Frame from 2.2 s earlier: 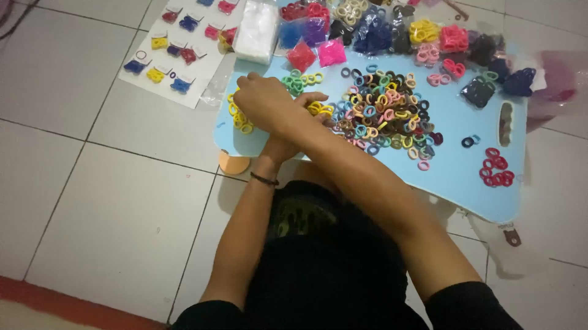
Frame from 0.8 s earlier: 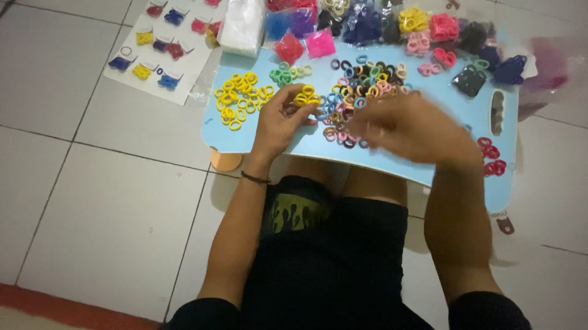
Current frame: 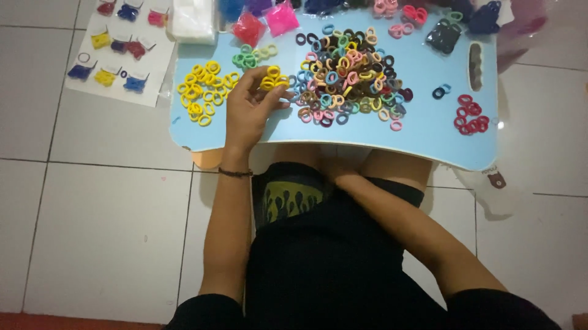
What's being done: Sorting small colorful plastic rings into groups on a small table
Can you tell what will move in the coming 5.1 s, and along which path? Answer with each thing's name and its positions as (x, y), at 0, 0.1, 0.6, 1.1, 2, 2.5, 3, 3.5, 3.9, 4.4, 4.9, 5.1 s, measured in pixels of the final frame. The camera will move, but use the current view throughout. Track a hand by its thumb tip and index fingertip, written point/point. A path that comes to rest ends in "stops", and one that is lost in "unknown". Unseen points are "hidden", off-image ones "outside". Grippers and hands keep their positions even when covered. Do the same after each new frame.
left hand: (281, 89)/(273, 68) (285, 90)/(277, 69) (283, 90)/(276, 71) (285, 92)/(277, 72) (285, 94)/(277, 68) (280, 100)/(282, 72) (286, 95)/(284, 70) (281, 91)/(279, 70) (276, 86)/(275, 72) (278, 87)/(275, 66) (272, 83)/(271, 69) (269, 82)/(269, 68)
right hand: (327, 175)/(330, 166) (325, 177)/(329, 169) (324, 171)/(326, 166) (329, 150)/(330, 129) (293, 40)/(292, 34) (298, 86)/(290, 72) (295, 78)/(280, 71) (294, 78)/(282, 71) (300, 70)/(281, 62) (297, 78)/(285, 70) (293, 80)/(278, 71) (297, 75)/(283, 70)

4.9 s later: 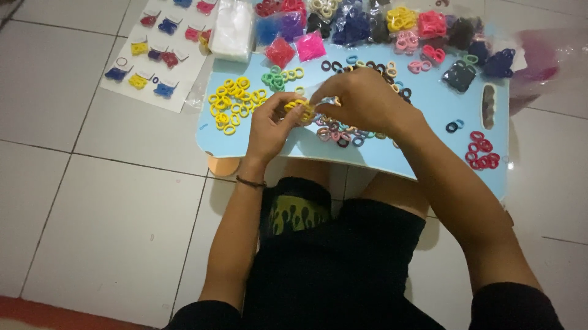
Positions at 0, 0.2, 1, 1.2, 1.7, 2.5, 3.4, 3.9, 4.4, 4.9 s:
small clear bag of yellow rings: (300, 108) (299, 108) (295, 107) (295, 104) (295, 106) (293, 105) (289, 104) (291, 104) (301, 122) (286, 104)
left hand: (301, 109)/(302, 97) (299, 107)/(300, 96) (300, 107)/(298, 91) (300, 107)/(299, 92) (297, 104)/(296, 93) (296, 104)/(296, 92) (296, 105)/(292, 92) (292, 109)/(288, 94) (299, 125)/(299, 108) (287, 110)/(284, 94)
right hand: (323, 108)/(311, 99) (326, 104)/(314, 98) (320, 111)/(310, 106) (317, 111)/(309, 103) (321, 105)/(311, 100) (317, 104)/(307, 97) (314, 107)/(305, 101) (326, 36)/(322, 39) (249, 95)/(244, 90) (283, 39)/(280, 26)

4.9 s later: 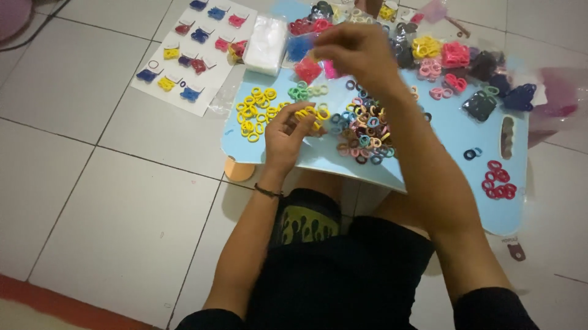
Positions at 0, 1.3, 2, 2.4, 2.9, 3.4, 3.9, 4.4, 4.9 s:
left hand: (312, 121)/(311, 106) (316, 117)/(314, 104) (316, 118)/(312, 103) (311, 114)/(308, 106) (312, 115)/(308, 107) (315, 116)/(311, 106) (319, 122)/(311, 107) (321, 124)/(312, 107) (323, 125)/(314, 104)
right hand: (317, 56)/(315, 44) (334, 109)/(328, 100) (324, 103)/(316, 94) (323, 106)/(316, 102) (328, 107)/(323, 101) (330, 107)/(326, 100) (327, 108)/(326, 92) (328, 110)/(318, 96) (331, 115)/(326, 107)

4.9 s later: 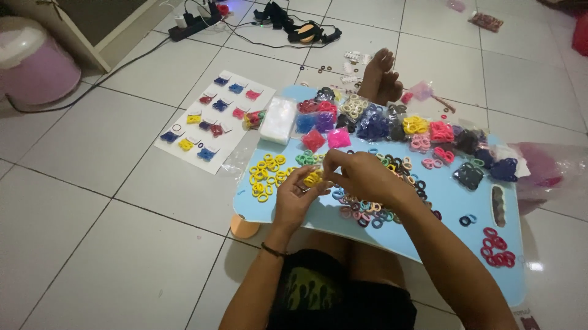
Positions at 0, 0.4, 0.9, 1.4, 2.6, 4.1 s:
small clear bag of yellow rings: (314, 178) (317, 178) (325, 188) (317, 183) (322, 177) (322, 181)
left hand: (324, 186)/(316, 167) (325, 189)/(316, 167) (330, 199)/(322, 178) (324, 193)/(314, 173) (329, 187)/(323, 168) (328, 190)/(323, 170)
right hand: (331, 177)/(326, 171) (353, 129)/(350, 126) (288, 159)/(284, 151) (297, 145)/(294, 138) (341, 177)/(337, 173) (340, 179)/(327, 175)

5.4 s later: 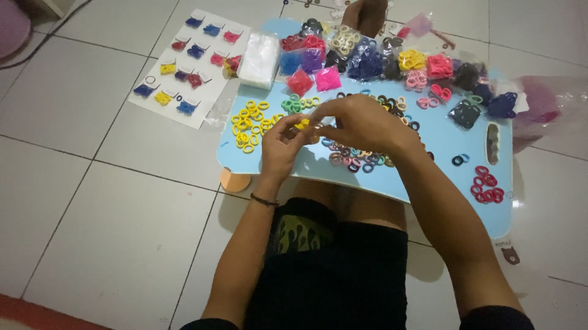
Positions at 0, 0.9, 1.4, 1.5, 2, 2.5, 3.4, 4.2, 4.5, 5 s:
small clear bag of yellow rings: (304, 125) (307, 123) (307, 123) (306, 123) (308, 123) (306, 122) (331, 163) (309, 130) stops
yellow ring: hidden hidden hidden hidden hidden hidden (269, 123) (324, 80) (320, 112) hidden
left hand: (314, 131)/(308, 116) (314, 133)/(305, 112) (315, 136)/(302, 110) (316, 136)/(303, 110) (317, 136)/(301, 105) (315, 132)/(299, 105) (330, 174)/(329, 158) (317, 141)/(308, 123) (322, 142)/(312, 123) (321, 143)/(311, 123)
right hand: (322, 132)/(311, 124) (327, 119)/(318, 122) (326, 128)/(317, 117) (325, 128)/(319, 117) (323, 123)/(313, 110) (323, 120)/(320, 113) (276, 131)/(270, 120) (329, 79)/(326, 72) (326, 109)/(317, 106) (328, 129)/(319, 121)

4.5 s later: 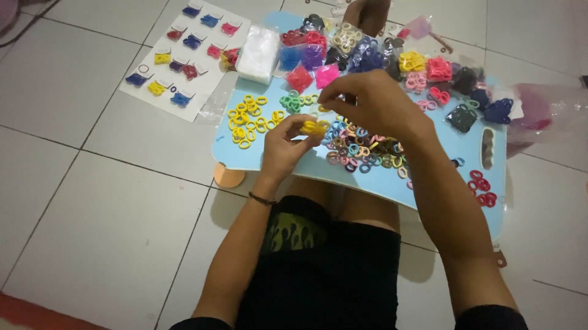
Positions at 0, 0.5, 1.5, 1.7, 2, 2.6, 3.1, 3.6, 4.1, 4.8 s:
small clear bag of yellow rings: (314, 128) (314, 127) (314, 131) (313, 131) (314, 128) (314, 129) (313, 131) (310, 132) (307, 132) (329, 157)
left hand: (323, 139)/(314, 120) (322, 140)/(312, 119) (320, 139)/(317, 121) (320, 139)/(317, 121) (320, 136)/(316, 121) (323, 136)/(317, 118) (320, 137)/(317, 118) (316, 133)/(311, 111) (314, 134)/(308, 111) (331, 168)/(332, 150)
right hand: (329, 106)/(320, 102) (330, 126)/(321, 118) (328, 124)/(321, 122) (330, 124)/(322, 120) (331, 120)/(324, 111) (332, 121)/(319, 115) (334, 128)/(321, 123) (332, 127)/(324, 121) (328, 135)/(321, 126) (313, 99)/(307, 89)

